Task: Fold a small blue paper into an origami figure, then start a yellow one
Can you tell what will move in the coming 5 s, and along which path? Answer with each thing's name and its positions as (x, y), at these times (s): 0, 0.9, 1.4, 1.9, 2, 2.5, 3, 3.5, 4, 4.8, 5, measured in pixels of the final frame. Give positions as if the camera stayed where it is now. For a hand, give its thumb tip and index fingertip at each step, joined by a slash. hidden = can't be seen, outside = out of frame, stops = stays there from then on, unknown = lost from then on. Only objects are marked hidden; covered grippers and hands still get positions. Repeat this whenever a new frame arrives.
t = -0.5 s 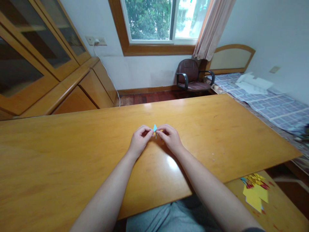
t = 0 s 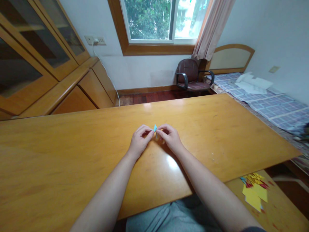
small blue origami paper: (155, 129) (156, 129) (156, 129) (156, 128) (155, 127) (159, 119) (164, 115) (161, 120) stops
left hand: (154, 132)/(153, 135) (154, 132)/(152, 135) (154, 132)/(152, 134) (153, 130)/(153, 132) (153, 130)/(153, 130) (151, 129)/(151, 128) (152, 131)/(153, 131) (152, 131)/(154, 132) (151, 130)/(153, 131) (148, 129)/(150, 129) (149, 129)/(150, 130)
right hand: (156, 131)/(157, 132) (157, 130)/(160, 128) (157, 130)/(160, 126) (156, 131)/(157, 132) (157, 131)/(157, 132) (161, 122)/(160, 124) (165, 118)/(165, 119) (163, 122)/(162, 124) stops

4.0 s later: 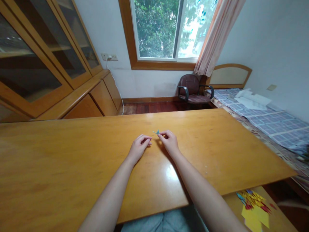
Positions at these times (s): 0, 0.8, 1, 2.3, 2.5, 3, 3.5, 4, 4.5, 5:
small blue origami paper: (157, 133) (157, 133) (158, 131) (176, 146) (170, 136) (162, 133) (159, 136) (159, 136) stops
right hand: (159, 135)/(159, 137) (159, 134)/(159, 136) (160, 133)/(160, 135) (179, 149)/(177, 150) (172, 139)/(171, 141) (163, 135)/(163, 136) (160, 138)/(160, 140) stops

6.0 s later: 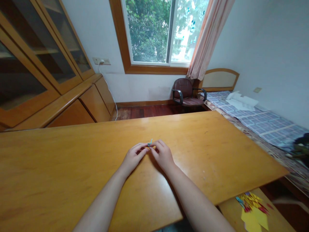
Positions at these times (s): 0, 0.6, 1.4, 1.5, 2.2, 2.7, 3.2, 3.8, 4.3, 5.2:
right hand: (151, 148)/(149, 147) (150, 149)/(149, 149) (151, 149)/(149, 150) (151, 149)/(149, 150) (150, 149)/(149, 150) (150, 149)/(150, 148) (150, 149)/(150, 150) (150, 149)/(150, 149) (150, 148)/(154, 142) (149, 148)/(153, 142)

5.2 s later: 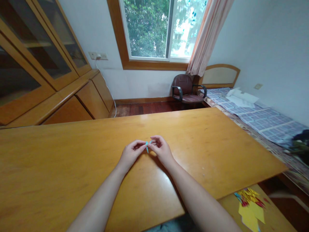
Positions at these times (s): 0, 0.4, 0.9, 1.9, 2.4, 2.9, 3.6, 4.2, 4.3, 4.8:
left hand: (147, 146)/(146, 145) (147, 147)/(146, 145) (147, 147)/(146, 146) (146, 148)/(144, 151) (145, 147)/(142, 152) (146, 147)/(142, 152) (146, 146)/(143, 149) (146, 147)/(144, 149) (146, 147)/(144, 149) (146, 148)/(142, 152)

